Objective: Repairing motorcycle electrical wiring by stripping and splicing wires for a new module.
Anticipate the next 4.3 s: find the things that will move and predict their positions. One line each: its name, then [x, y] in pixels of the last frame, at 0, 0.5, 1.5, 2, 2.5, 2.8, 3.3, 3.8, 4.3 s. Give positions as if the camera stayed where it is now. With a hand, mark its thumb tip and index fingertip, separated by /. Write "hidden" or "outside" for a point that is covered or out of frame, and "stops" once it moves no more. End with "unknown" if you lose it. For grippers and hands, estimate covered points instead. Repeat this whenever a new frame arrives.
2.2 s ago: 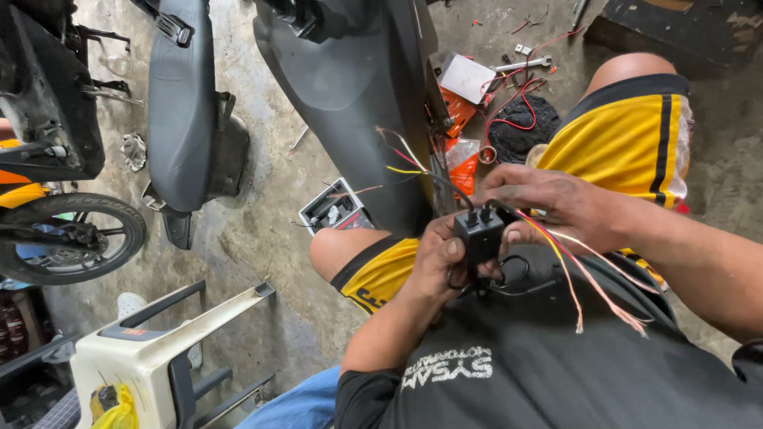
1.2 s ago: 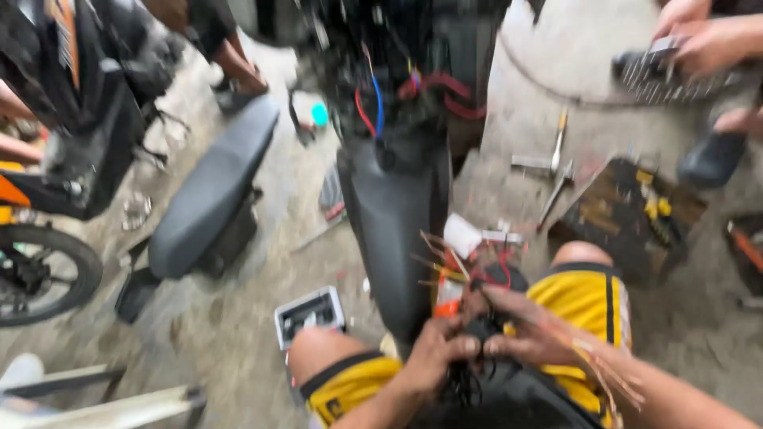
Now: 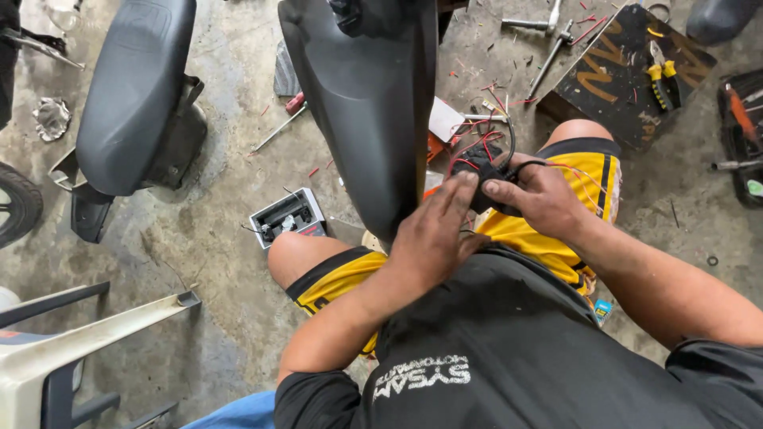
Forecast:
black electrical module with colored wires: [486, 188] [474, 181] [467, 215] [450, 226] [442, 225] [462, 234] [446, 209] [420, 213] [433, 235]
roll of black electrical tape: hidden hidden hidden [487, 227] [494, 224] [507, 202] [490, 211] [472, 221] [491, 215]
left hand: [492, 233]/[477, 178] [474, 192]/[459, 162] [482, 238]/[456, 197] [454, 251]/[424, 223] [437, 249]/[431, 213] [452, 258]/[454, 217] [453, 253]/[437, 193] [441, 218]/[434, 203] [460, 259]/[452, 236]
right hand: [476, 187]/[475, 181] [463, 199]/[458, 169] [487, 227]/[488, 187] [474, 240]/[477, 212] [490, 251]/[485, 231] [489, 235]/[452, 187] [463, 226]/[454, 182] [457, 260]/[468, 232] [471, 245]/[493, 232]

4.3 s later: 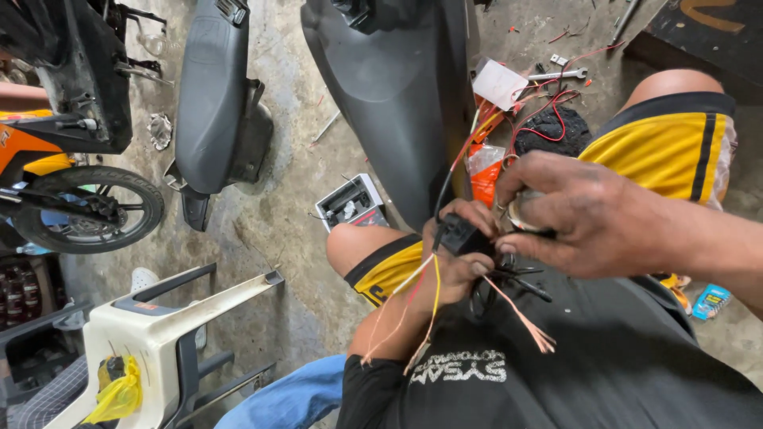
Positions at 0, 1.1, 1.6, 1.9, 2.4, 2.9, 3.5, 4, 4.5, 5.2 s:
black electrical module with colored wires: [460, 236] [443, 206] [460, 225] [475, 224] [464, 213] [461, 228] [472, 228] [445, 242] [459, 274] [438, 227]
roll of black electrical tape: [525, 213] [492, 224] hidden hidden hidden hidden hidden [480, 255] [525, 260] [473, 237]
left hand: [487, 264]/[484, 235] [448, 231]/[458, 187] [448, 251]/[474, 206] [466, 269]/[483, 199] [424, 219]/[456, 191] [480, 233]/[474, 218] [494, 251]/[483, 194] [417, 264]/[450, 216] [414, 281]/[478, 249] [410, 241]/[438, 214]
right hand: [501, 248]/[528, 232] [477, 242]/[466, 203] [499, 247]/[482, 232] [492, 212]/[506, 201] [487, 214]/[475, 183] [488, 252]/[498, 225] [493, 225]/[464, 191] [456, 277]/[441, 211] [503, 289]/[470, 240] [458, 253]/[439, 206]

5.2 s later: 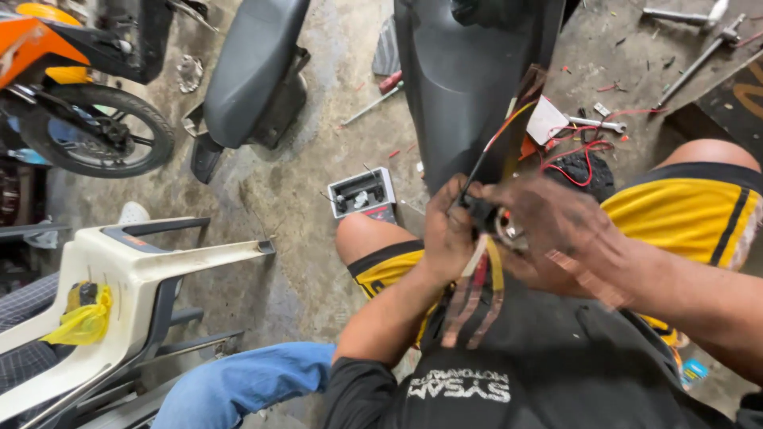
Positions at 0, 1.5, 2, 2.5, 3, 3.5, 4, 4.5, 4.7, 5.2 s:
black electrical module with colored wires: [480, 212] [480, 242] [493, 252] [500, 222] [469, 261] [488, 274] [482, 237] [479, 229] [487, 233] [507, 273]
roll of black electrical tape: [511, 229] [513, 267] [564, 266] [542, 277] [519, 287] [564, 264] [540, 254] [519, 245] [533, 247] hidden
left hand: [457, 216]/[479, 203] [437, 248]/[493, 228] [450, 254]/[522, 255] [450, 225]/[497, 190] [444, 292]/[476, 241] [466, 312]/[502, 267] [489, 280]/[494, 208] [495, 251]/[482, 203] [503, 251]/[494, 215] [528, 303]/[530, 254]
right hand: [491, 241]/[488, 193] [490, 276]/[486, 228] [526, 288]/[561, 273] [517, 235]/[503, 195] [487, 305]/[487, 253] [533, 290]/[512, 231] [488, 246]/[498, 209] [491, 244]/[494, 205] [508, 267]/[507, 217] [556, 305]/[556, 261]

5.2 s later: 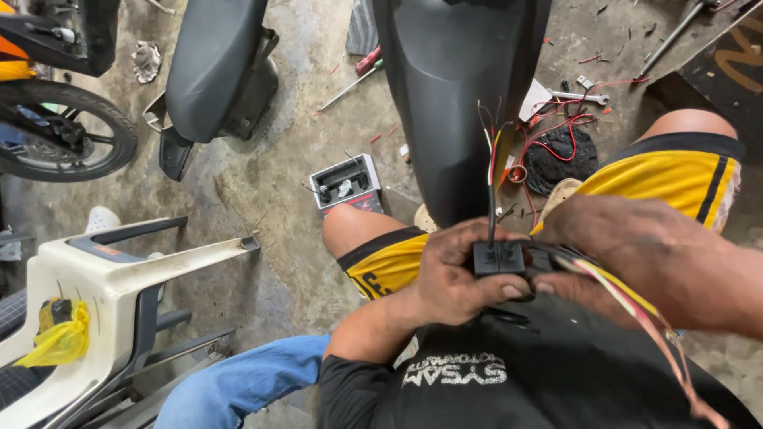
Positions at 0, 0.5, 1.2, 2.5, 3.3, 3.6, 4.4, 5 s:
black electrical module with colored wires: [498, 260] [462, 208] [466, 302] [464, 264] [480, 314] [493, 313] [547, 267] [566, 170]
roll of black electrical tape: hidden hidden [539, 295] [530, 251] [522, 314] [536, 317] outside outside
left hand: [522, 290]/[520, 239] [500, 244]/[464, 184] [500, 352]/[485, 292] [471, 292]/[481, 243] [511, 368]/[491, 302] [511, 369]/[501, 304] [569, 302]/[557, 225] [521, 143]/[566, 149]
right hand: [547, 287]/[546, 244] [481, 227]/[481, 194] [511, 316]/[510, 269] [501, 285]/[499, 237] [491, 336]/[492, 286] [503, 336]/[505, 281] outside [726, 62]/outside

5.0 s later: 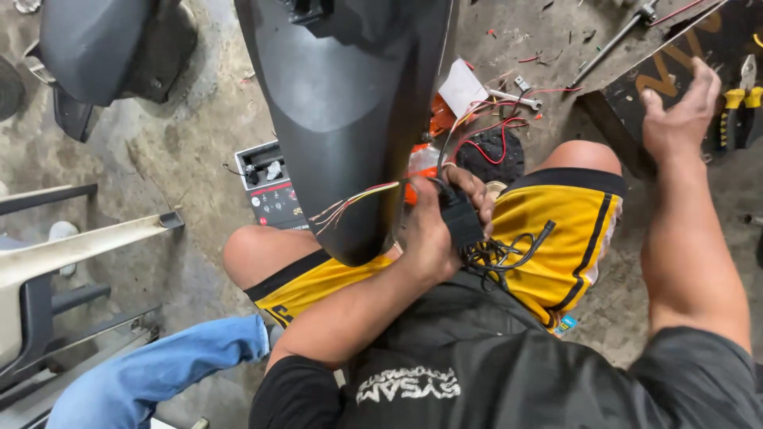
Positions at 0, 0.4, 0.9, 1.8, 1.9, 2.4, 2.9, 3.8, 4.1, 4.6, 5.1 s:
black electrical module with colored wires: [459, 218] [461, 247] [410, 308] [341, 230] [334, 228] [281, 196] [302, 121] [348, 91] [334, 130] [338, 138] [326, 210]
roll of black electrical tape: [696, 180] [667, 150] stops
left hand: [416, 186]/[465, 192] [410, 221]/[468, 227] [371, 261]/[434, 281] [263, 253]/[249, 208] [215, 264]/[206, 225] [149, 175]/[176, 124] [280, 179]/[238, 106] [340, 160]/[304, 116] [359, 180]/[310, 117] [353, 166]/[318, 139] [354, 265]/[320, 153]
right hand: [650, 90]/[694, 58] [446, 275]/[470, 200] [413, 321]/[409, 281] [362, 222]/[336, 156] [368, 216]/[343, 156] [293, 213]/[272, 121] [323, 156]/[323, 90] [334, 129]/[350, 29] [337, 146]/[335, 74] [332, 171]/[339, 96] [325, 172]/[317, 163]

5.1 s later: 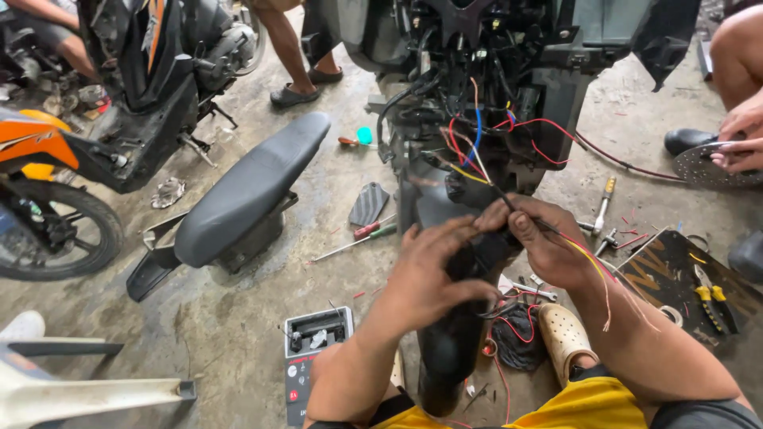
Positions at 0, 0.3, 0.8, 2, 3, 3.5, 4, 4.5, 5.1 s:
black electrical module with colored wires: [491, 248] [459, 276] [465, 277] [468, 280] [467, 277] [468, 274] [467, 277] [460, 284] [460, 277]
left hand: [498, 297]/[480, 227] [465, 246]/[470, 235] [458, 235]/[460, 229] [471, 233]/[465, 233] [463, 231]/[460, 222] [469, 223]/[465, 211] [469, 228]/[463, 223] [454, 227]/[451, 233] [452, 221]/[455, 226]
right hand: [509, 213]/[483, 228] [477, 246]/[467, 256] [481, 241]/[485, 237] [497, 207]/[486, 206] [485, 207]/[489, 205] [478, 209]/[473, 204] [481, 208]/[483, 195] [473, 224]/[479, 207] [469, 215]/[469, 211]

